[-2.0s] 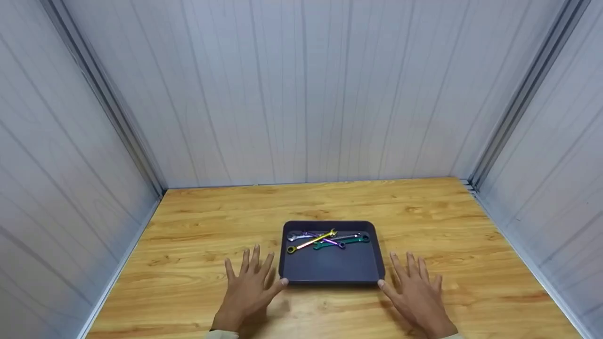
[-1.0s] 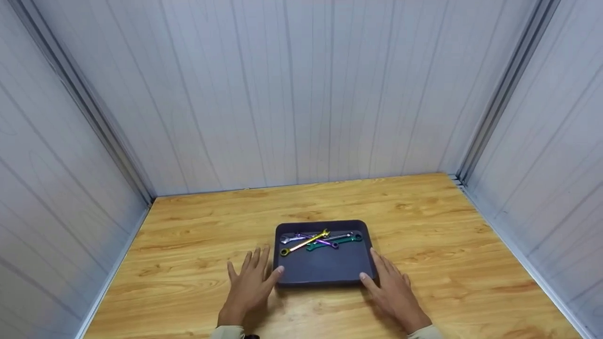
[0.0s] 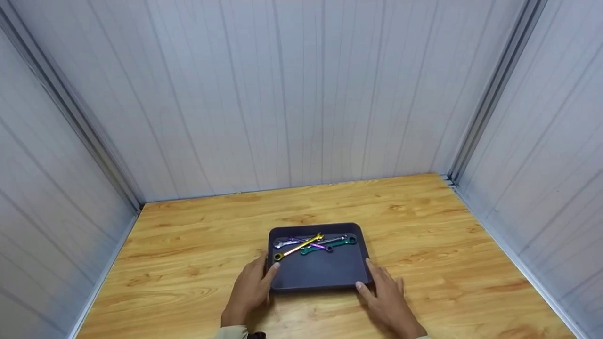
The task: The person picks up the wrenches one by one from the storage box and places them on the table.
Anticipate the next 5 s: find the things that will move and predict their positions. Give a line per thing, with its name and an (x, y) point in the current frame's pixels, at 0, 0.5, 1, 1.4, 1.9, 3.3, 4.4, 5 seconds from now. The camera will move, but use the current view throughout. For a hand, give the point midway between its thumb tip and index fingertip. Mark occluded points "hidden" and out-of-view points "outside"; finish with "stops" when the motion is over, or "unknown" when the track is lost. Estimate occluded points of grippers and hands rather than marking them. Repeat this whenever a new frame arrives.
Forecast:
left hand: (269, 254) (273, 254) (273, 258) (274, 259) (273, 258) (279, 263) stops

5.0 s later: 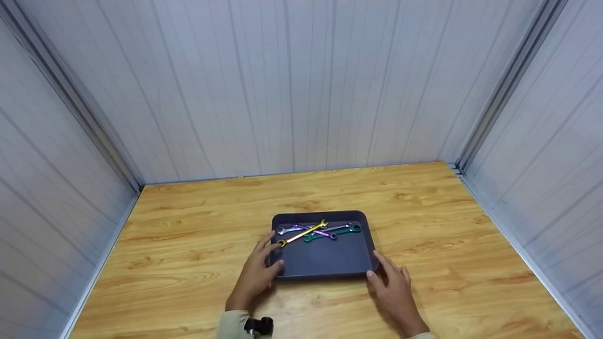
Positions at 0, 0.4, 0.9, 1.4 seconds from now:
right hand: (369, 258) (373, 253) (370, 245) (357, 231)

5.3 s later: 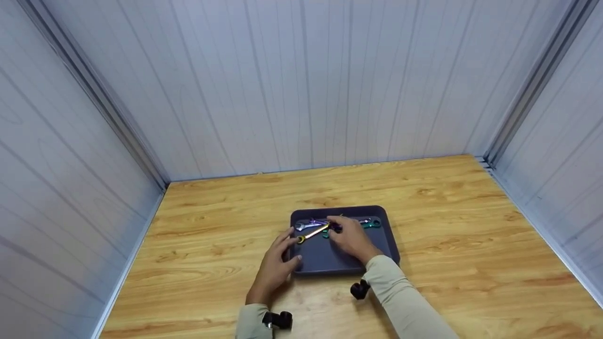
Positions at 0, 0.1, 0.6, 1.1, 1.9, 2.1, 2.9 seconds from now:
right hand: (324, 223) (324, 222) (327, 225) (327, 228) (327, 228) (328, 229) (331, 233)

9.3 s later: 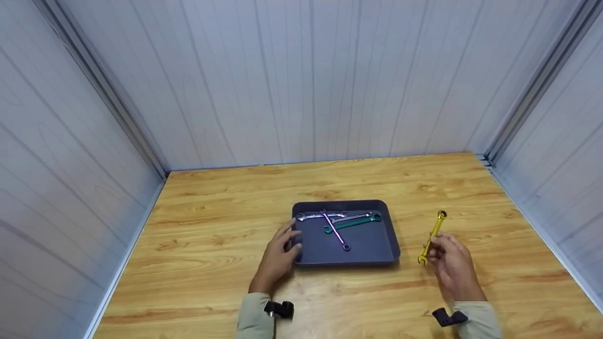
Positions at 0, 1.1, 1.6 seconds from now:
gold wrench: (432, 236) (453, 244) (462, 247)
right hand: (429, 235) (448, 242) (457, 246)

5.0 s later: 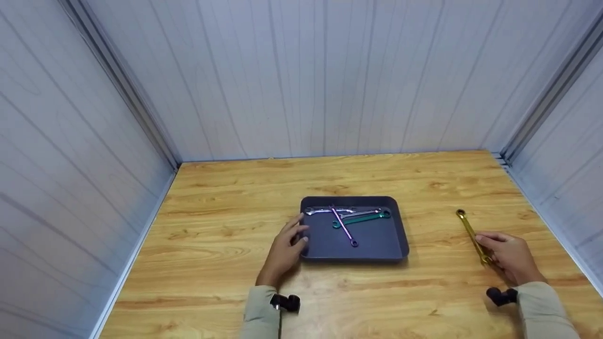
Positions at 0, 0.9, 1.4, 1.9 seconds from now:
right hand: (472, 234) (482, 230) (495, 232) (501, 232)

